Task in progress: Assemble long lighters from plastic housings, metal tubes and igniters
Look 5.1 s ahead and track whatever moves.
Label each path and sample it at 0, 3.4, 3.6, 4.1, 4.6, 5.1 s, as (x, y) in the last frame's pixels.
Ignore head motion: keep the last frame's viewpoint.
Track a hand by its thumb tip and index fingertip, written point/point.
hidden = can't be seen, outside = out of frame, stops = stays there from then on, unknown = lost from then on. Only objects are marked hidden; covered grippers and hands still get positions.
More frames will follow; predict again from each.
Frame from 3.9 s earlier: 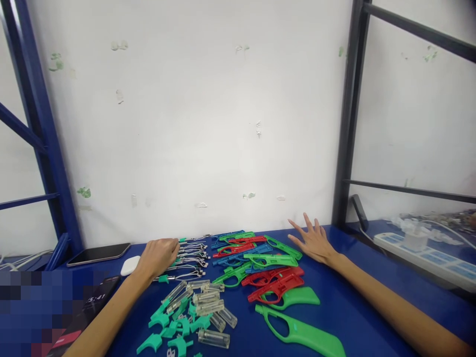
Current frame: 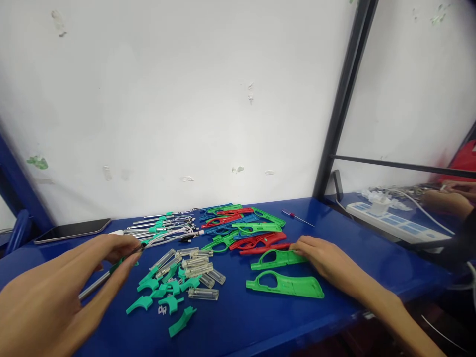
green lighter housing half with inner slots: (258, 228) (258, 227) (254, 231) (257, 254) (256, 278) (228, 339)
green lighter housing cover: (286, 258) (316, 261) stops
right hand: (298, 250)/(290, 255) (270, 230)/(266, 220) (272, 231)/(266, 217) (282, 257)/(273, 226) (290, 283)/(280, 251) (260, 355)/(249, 318)

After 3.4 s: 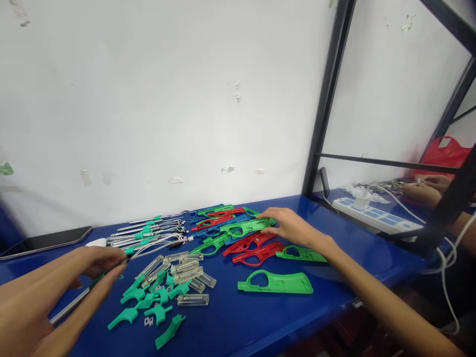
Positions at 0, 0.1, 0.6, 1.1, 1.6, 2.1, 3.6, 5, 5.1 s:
green lighter housing half with inner slots: (249, 227) (245, 231) (247, 256) (245, 280) (218, 346) (226, 348) stops
metal tube with teal collar and igniter wires: hidden hidden hidden hidden (110, 322) outside outside outside outside
right hand: (261, 229)/(257, 219) (262, 231)/(256, 216) (272, 256)/(261, 226) (280, 282)/(269, 250) outside/(239, 321) (257, 355)/(246, 331) (254, 352)/(248, 331) stops

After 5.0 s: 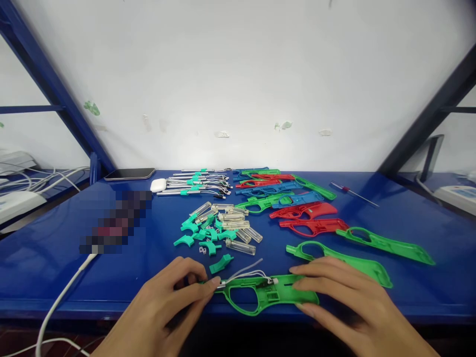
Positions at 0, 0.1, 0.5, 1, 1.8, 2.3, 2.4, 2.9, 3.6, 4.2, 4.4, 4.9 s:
teal plastic trigger: (221, 264) (221, 264) (221, 264) (221, 264) (221, 264) (221, 264) (221, 264) (221, 264) (221, 264) (221, 260) (237, 271) (252, 287)
left hand: (209, 292)/(218, 302) (208, 292)/(220, 299) (207, 290)/(223, 288) (195, 293)/(225, 280) (192, 295)/(221, 281) (190, 294)/(222, 281) (188, 294)/(222, 282) (193, 294)/(220, 278) (198, 290)/(220, 278) (223, 254)/(229, 256) (224, 272)/(240, 269) (234, 292)/(256, 289)
right hand: (301, 308)/(295, 291) (300, 307)/(294, 290) (301, 308)/(294, 291) (301, 307)/(294, 290) (301, 308)/(296, 291) (275, 282)/(265, 283) (275, 286)/(267, 287) (280, 276)/(277, 283) (277, 296)/(273, 294) (277, 291)/(273, 293) stops

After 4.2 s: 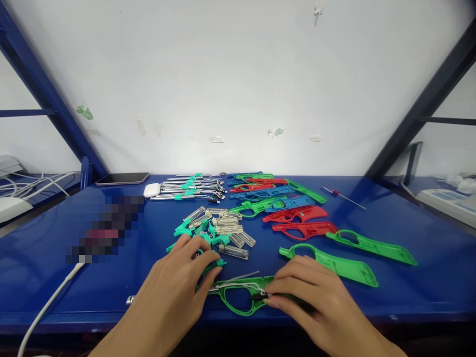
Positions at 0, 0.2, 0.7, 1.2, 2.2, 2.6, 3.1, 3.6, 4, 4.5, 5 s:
teal plastic trigger: (214, 266) (230, 276) (244, 292) (250, 295) (253, 296) (251, 295) (253, 290) (253, 289) (253, 289) (254, 292) (254, 293)
left hand: (216, 259)/(222, 261) (216, 278)/(232, 274) (226, 298)/(248, 294) (231, 305)/(252, 303) (237, 308)/(255, 302) (238, 303)/(254, 291) (235, 297)/(252, 291) (240, 296)/(254, 293) (234, 294)/(252, 290) (238, 300)/(257, 292) (234, 296)/(254, 284)
right hand: (269, 296)/(265, 297) (269, 296)/(265, 298) (269, 296)/(266, 297) (271, 291)/(269, 296) (269, 290)/(270, 295) (266, 287)/(269, 296) (268, 281)/(270, 289) (267, 283)/(270, 290) (266, 285)/(269, 293) (264, 292)/(270, 299) (266, 289)/(270, 296)

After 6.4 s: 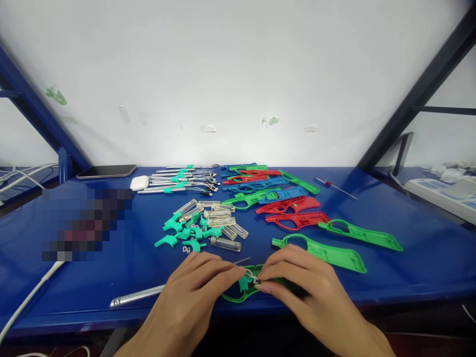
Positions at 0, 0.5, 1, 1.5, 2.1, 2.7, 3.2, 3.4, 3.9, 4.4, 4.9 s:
left hand: (218, 274)/(246, 271) (215, 282)/(249, 283) (237, 299)/(248, 284) (232, 286)/(245, 291) (234, 293)/(251, 286) (190, 285)/(209, 273) (181, 279)/(214, 277) (177, 282)/(212, 281) (189, 276)/(210, 289) (197, 276)/(212, 290) (179, 281)/(215, 281)
right hand: (261, 282)/(259, 286) (261, 283)/(259, 287) (262, 290)/(256, 289) (269, 290)/(255, 285) stops

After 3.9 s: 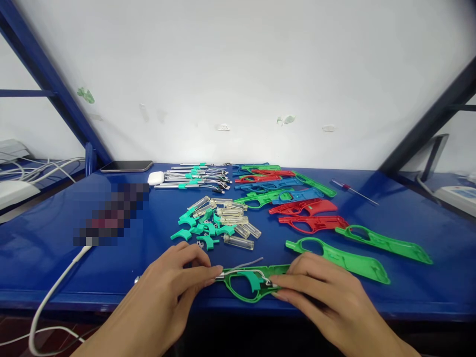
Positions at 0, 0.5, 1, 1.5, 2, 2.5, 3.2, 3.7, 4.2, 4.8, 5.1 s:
clear plastic fuel tank: (239, 242) (239, 242) (239, 242) (239, 242) (239, 242) (239, 242) (239, 242) (234, 242) (262, 236) (296, 233) (280, 230)
small metal lever clip: (200, 244) (200, 244) (200, 244) (200, 244) (200, 244) (200, 244) (200, 244) (200, 244) (199, 245) (200, 237) (239, 205)
left hand: (204, 269)/(224, 283) (212, 269)/(226, 285) (194, 273)/(228, 277) (190, 279)/(228, 279) (209, 267)/(228, 282) (214, 266)/(219, 290) (210, 264)/(226, 263) (191, 238)/(200, 236) (193, 238)/(199, 245) (196, 235)/(197, 241) (227, 202)/(232, 210)
right hand: (280, 291)/(269, 281) (281, 290)/(269, 281) (281, 291)/(268, 282) (281, 291)/(268, 281) (282, 291)/(268, 281) (282, 291)/(269, 281) (267, 248)/(259, 245) (243, 246)/(247, 247) (260, 241)/(268, 239) (294, 244)/(299, 244) (273, 234)/(282, 239)

